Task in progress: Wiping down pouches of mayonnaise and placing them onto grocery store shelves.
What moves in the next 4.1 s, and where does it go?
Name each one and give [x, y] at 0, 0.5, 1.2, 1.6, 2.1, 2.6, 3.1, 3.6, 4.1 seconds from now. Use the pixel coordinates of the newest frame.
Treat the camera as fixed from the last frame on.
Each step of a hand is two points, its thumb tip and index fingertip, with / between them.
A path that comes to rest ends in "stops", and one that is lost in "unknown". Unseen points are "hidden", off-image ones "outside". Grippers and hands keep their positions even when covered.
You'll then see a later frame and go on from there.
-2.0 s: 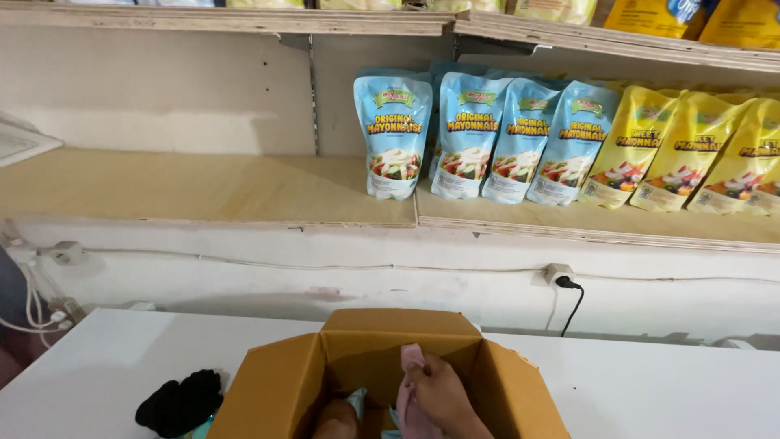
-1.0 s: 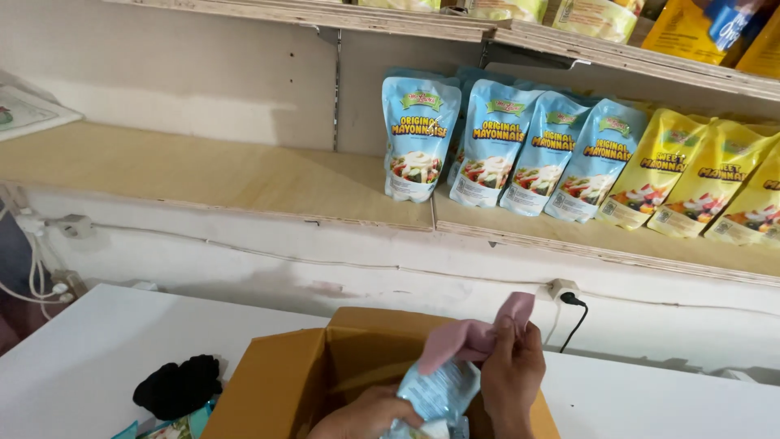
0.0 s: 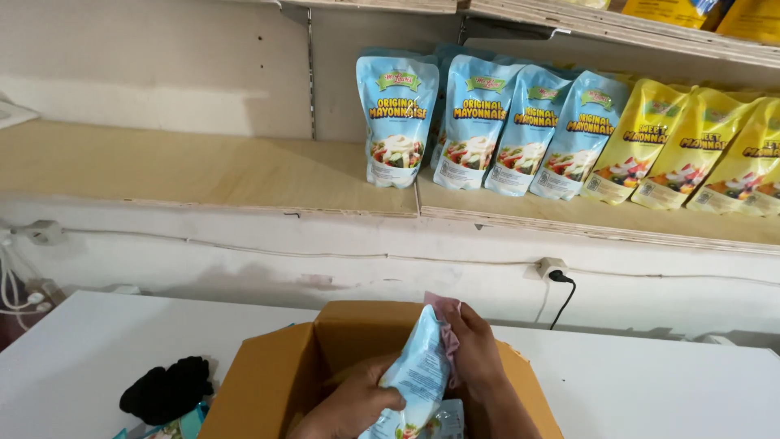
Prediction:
pink cloth: [446, 327] [396, 319] [384, 343] [380, 331] [422, 316] [371, 352] [409, 327] [359, 329] [400, 405]
blue mayonnaise pouch: [414, 380] [393, 380] [373, 344] [390, 375] [403, 383] [351, 334] [382, 350] [358, 333] [337, 316]
left hand: [402, 403]/[427, 373] [376, 330]/[402, 342] [343, 311]/[374, 309] [372, 327]/[396, 332] [379, 332]/[408, 328] [306, 306]/[340, 297] [335, 305]/[369, 299] [329, 307]/[370, 313] [273, 306]/[311, 285]
right hand: [447, 308]/[436, 315] [407, 320]/[405, 313] [380, 335]/[385, 322] [393, 325]/[402, 321] [419, 303]/[425, 310] [373, 381]/[372, 355] [399, 325]/[400, 315] [368, 341]/[365, 327] [393, 392]/[393, 387]

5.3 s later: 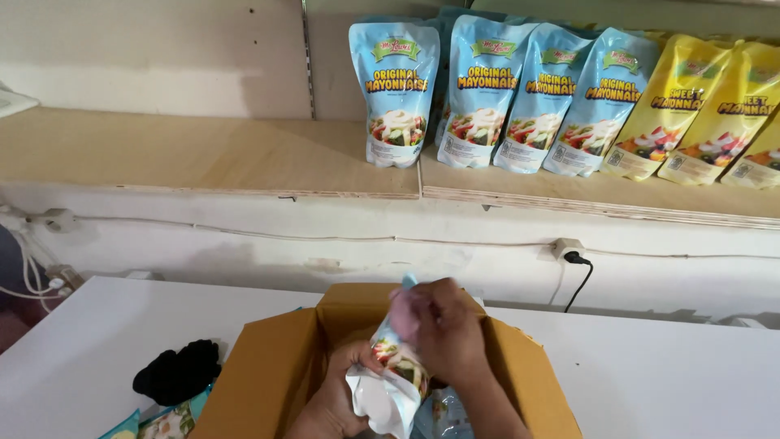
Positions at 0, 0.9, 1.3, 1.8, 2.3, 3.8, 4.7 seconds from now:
pink cloth: [406, 316] [400, 328] [464, 295] [422, 324] [312, 203] [298, 185] [289, 182]
blue mayonnaise pouch: [395, 361] [397, 344] [408, 342] [349, 313] [242, 208] [324, 60] [313, 42]
left hand: [372, 356]/[400, 351] [378, 346]/[392, 348] [385, 347]/[417, 302] [301, 344]/[366, 341] [261, 215]/[288, 217] [298, 7]/[303, 9] [291, 16]/[290, 20]
right hand: [408, 301]/[404, 293] [403, 318]/[395, 310] [477, 290]/[472, 280] [398, 246]/[395, 265] [270, 135]/[276, 142] [291, 149]/[305, 147] [291, 150]/[301, 153]

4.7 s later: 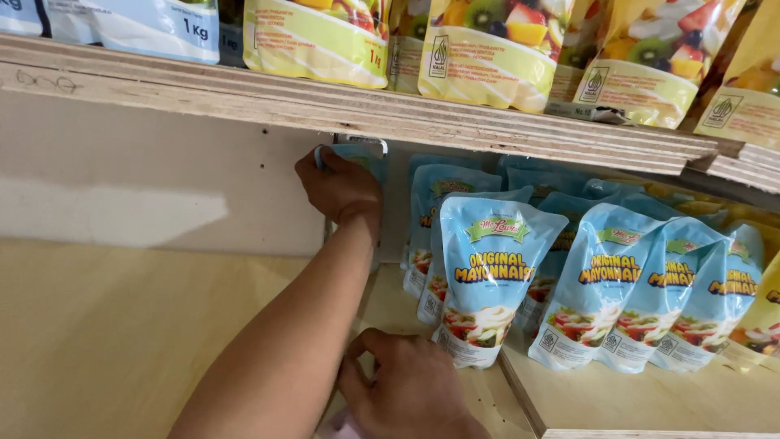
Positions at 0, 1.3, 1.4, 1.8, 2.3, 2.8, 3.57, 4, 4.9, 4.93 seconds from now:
pink cloth: [341, 428] [371, 428] [396, 413] outside outside outside outside outside outside outside
blue mayonnaise pouch: [356, 183] [378, 215] stops
left hand: [327, 148]/[322, 149] [373, 275]/[344, 256] [386, 284]/[372, 295] outside outside outside outside outside outside outside
right hand: [345, 368]/[351, 361] [369, 348]/[379, 356] [412, 331]/[414, 332] outside outside outside outside outside outside outside

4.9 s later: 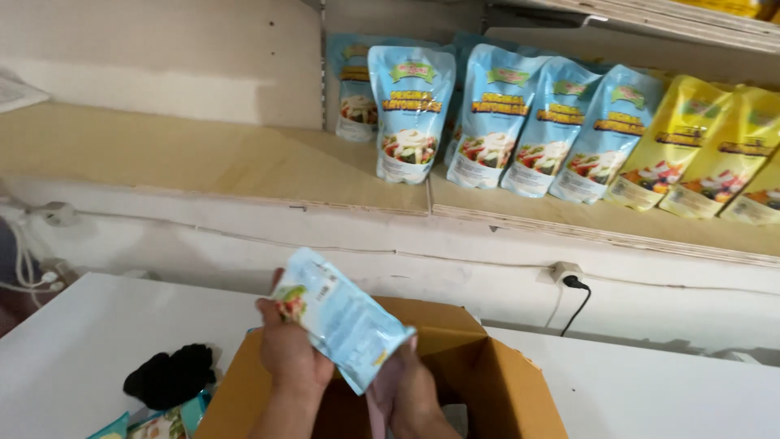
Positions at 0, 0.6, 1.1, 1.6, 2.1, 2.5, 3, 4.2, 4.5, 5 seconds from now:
pink cloth: [385, 390] [442, 341] [471, 318] [411, 330] [408, 331] [426, 362] [394, 311] [331, 180] [330, 106] [343, 89]
blue mayonnaise pouch: [339, 318] [387, 351] [415, 359] [419, 372] [401, 340] [353, 308] [363, 311] [251, 227] [262, 170] [302, 99]
left hand: [263, 299]/[289, 266] [358, 325]/[387, 330] [396, 333]/[441, 308] [403, 374]/[420, 354] [384, 321]/[414, 323] [321, 303]/[343, 291] [343, 307]/[323, 313] [262, 223]/[272, 220] [235, 98]/[263, 106] [276, 37]/[297, 49]
right hand: [400, 331]/[379, 328] [434, 324]/[421, 320] [457, 313]/[457, 291] [423, 328]/[410, 318] [403, 336]/[403, 317] [415, 362]/[405, 367] [394, 308]/[389, 282] [300, 170]/[332, 187] [290, 96]/[318, 119] [333, 58]/[337, 70]

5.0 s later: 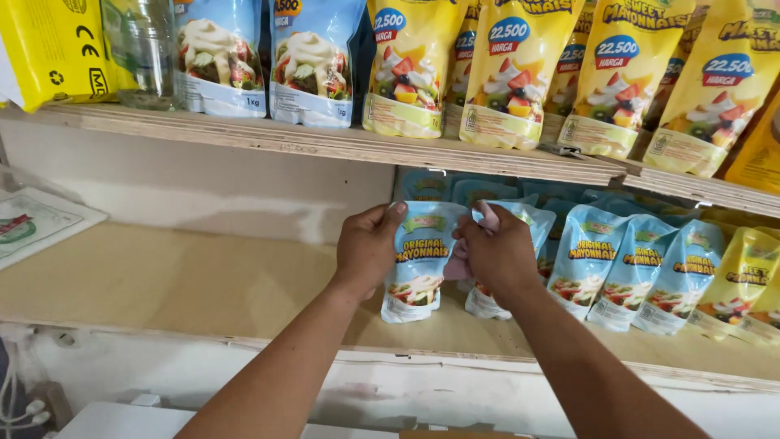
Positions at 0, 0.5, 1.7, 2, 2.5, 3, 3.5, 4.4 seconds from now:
pink cloth: [463, 254] [423, 305] [426, 312] [457, 315] outside outside outside outside
blue mayonnaise pouch: [418, 260] [406, 230] [422, 229] stops
left hand: [403, 206]/[413, 212] [403, 170]/[402, 175] [415, 273]/[399, 248] [411, 273]/[405, 255] outside outside outside outside
right hand: [457, 226]/[455, 234] [418, 310]/[422, 309] [420, 308]/[427, 313] [442, 304]/[448, 304] outside outside outside outside

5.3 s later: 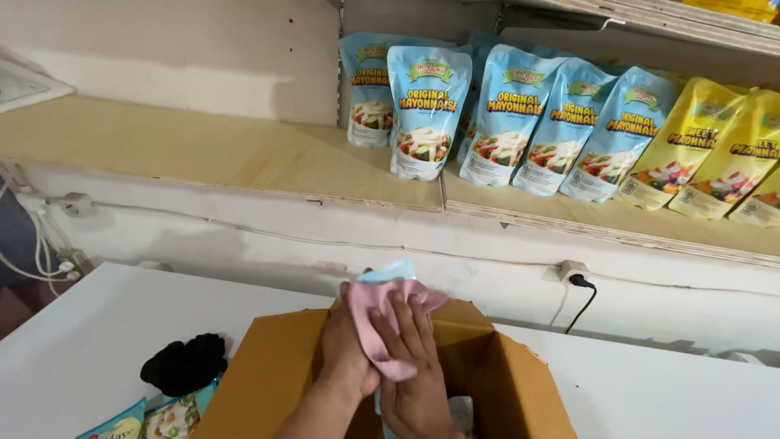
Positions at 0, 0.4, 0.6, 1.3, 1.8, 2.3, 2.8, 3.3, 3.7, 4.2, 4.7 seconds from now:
pink cloth: [388, 320] [408, 358] [454, 340] [428, 330] [434, 322] [443, 351] [415, 315] [493, 362] [475, 342] [432, 268] [360, 124]
blue mayonnaise pouch: [388, 323] [353, 301] [367, 317] [401, 320] [426, 366] [369, 317] [387, 333] [425, 353] [414, 322] [361, 265] [316, 110]
left hand: [345, 282]/[379, 278] [297, 283]/[327, 266] [318, 270]/[342, 251] [415, 330]/[424, 325] [424, 341]/[445, 352] [359, 289]/[386, 298] [395, 317]/[406, 329] [422, 352]/[438, 349] [389, 277]/[412, 278] [341, 201]/[350, 207] [283, 33]/[296, 42]
right hand: [384, 355]/[376, 313] [423, 346]/[412, 333] [442, 321]/[422, 321] [417, 341]/[404, 300] [449, 324]/[436, 283] [448, 350]/[435, 337] [421, 333]/[417, 287] [512, 311]/[477, 313] [460, 275]/[459, 290] [417, 212]/[416, 229] [360, 56]/[369, 67]

